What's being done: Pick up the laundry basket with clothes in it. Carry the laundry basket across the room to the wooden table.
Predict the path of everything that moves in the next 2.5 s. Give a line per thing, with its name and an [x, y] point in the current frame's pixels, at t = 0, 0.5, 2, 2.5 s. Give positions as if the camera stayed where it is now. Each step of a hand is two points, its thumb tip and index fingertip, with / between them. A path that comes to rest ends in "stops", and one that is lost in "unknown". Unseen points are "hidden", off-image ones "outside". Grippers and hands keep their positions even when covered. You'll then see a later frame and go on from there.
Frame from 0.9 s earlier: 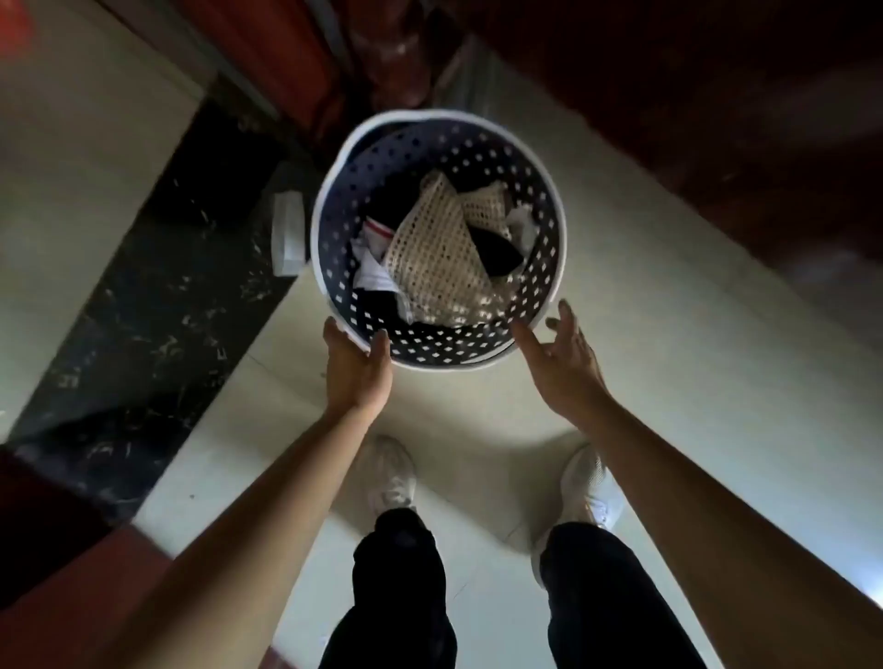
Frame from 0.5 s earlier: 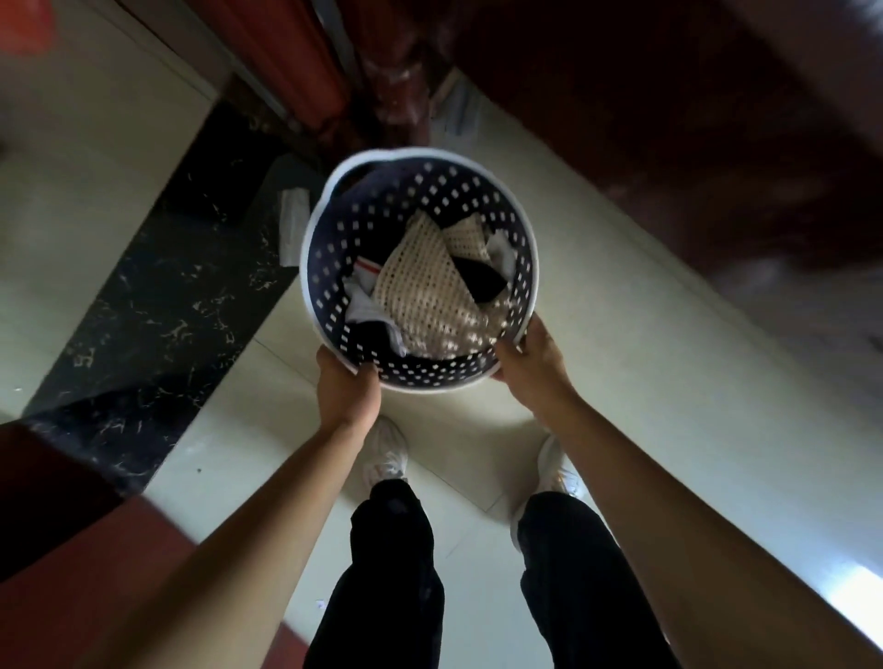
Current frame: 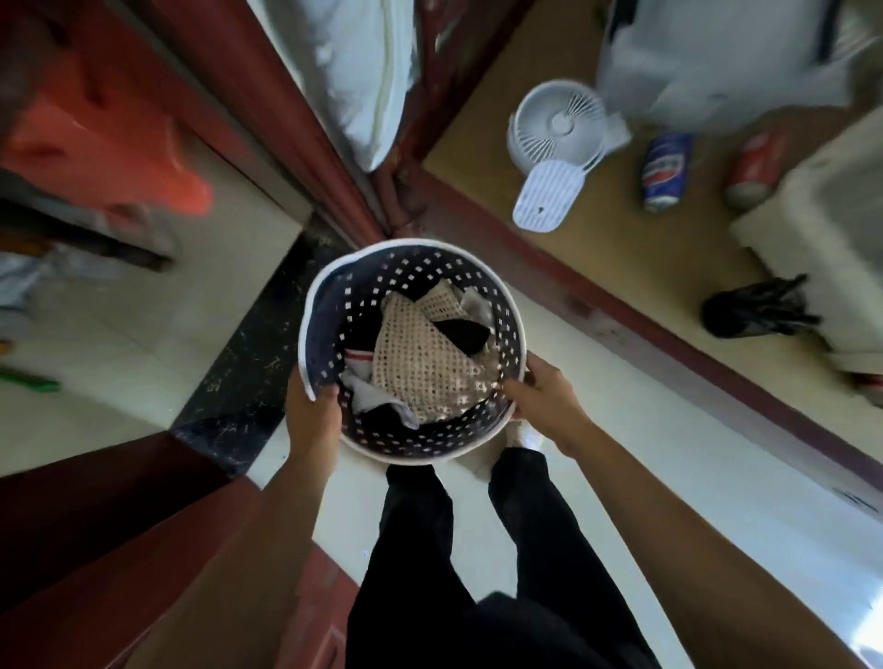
round perforated laundry basket with clothes: [413, 350] [491, 363] outside hidden
left hand: [335, 380]/[311, 363] [318, 395]/[338, 330] outside unknown
right hand: [504, 388]/[494, 372] [636, 497]/[655, 434] unknown

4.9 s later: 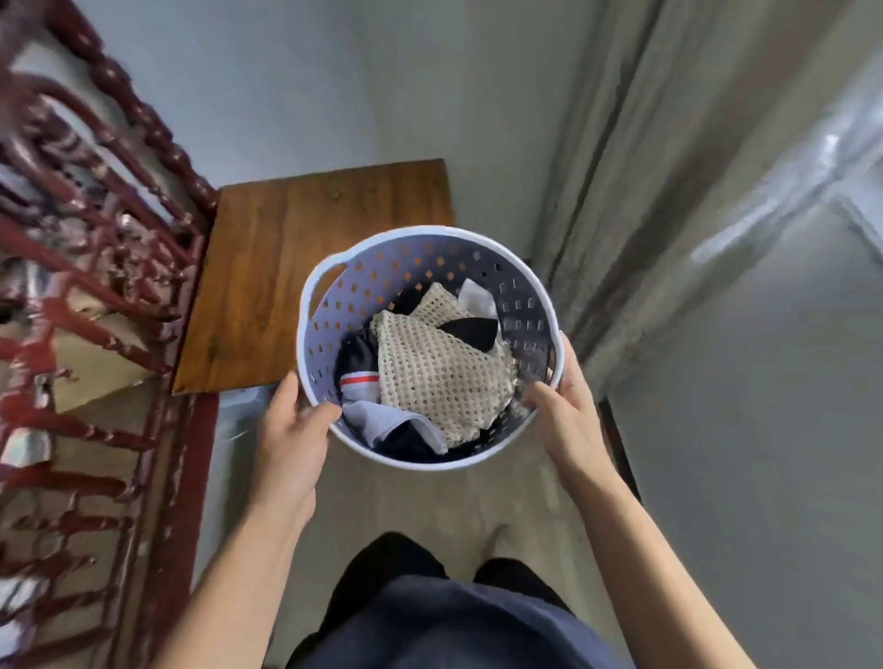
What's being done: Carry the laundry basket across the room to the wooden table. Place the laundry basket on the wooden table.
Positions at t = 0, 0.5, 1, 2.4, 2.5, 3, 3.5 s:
round perforated laundry basket with clothes: [429, 348] [321, 240] [317, 219] [257, 171] [260, 176] [237, 158] [207, 140]
left hand: [335, 406]/[332, 360] [261, 299]/[254, 267] [271, 267]/[262, 250] [212, 210]/[213, 204] [218, 198]/[215, 200] [246, 213]/[238, 221] [205, 184]/[200, 200]
right hand: [526, 399]/[520, 330] [392, 257]/[384, 215] [377, 226]/[374, 198] [294, 189]/[305, 173] [299, 186]/[309, 166] [281, 176]/[288, 163] [246, 154]/[256, 146]

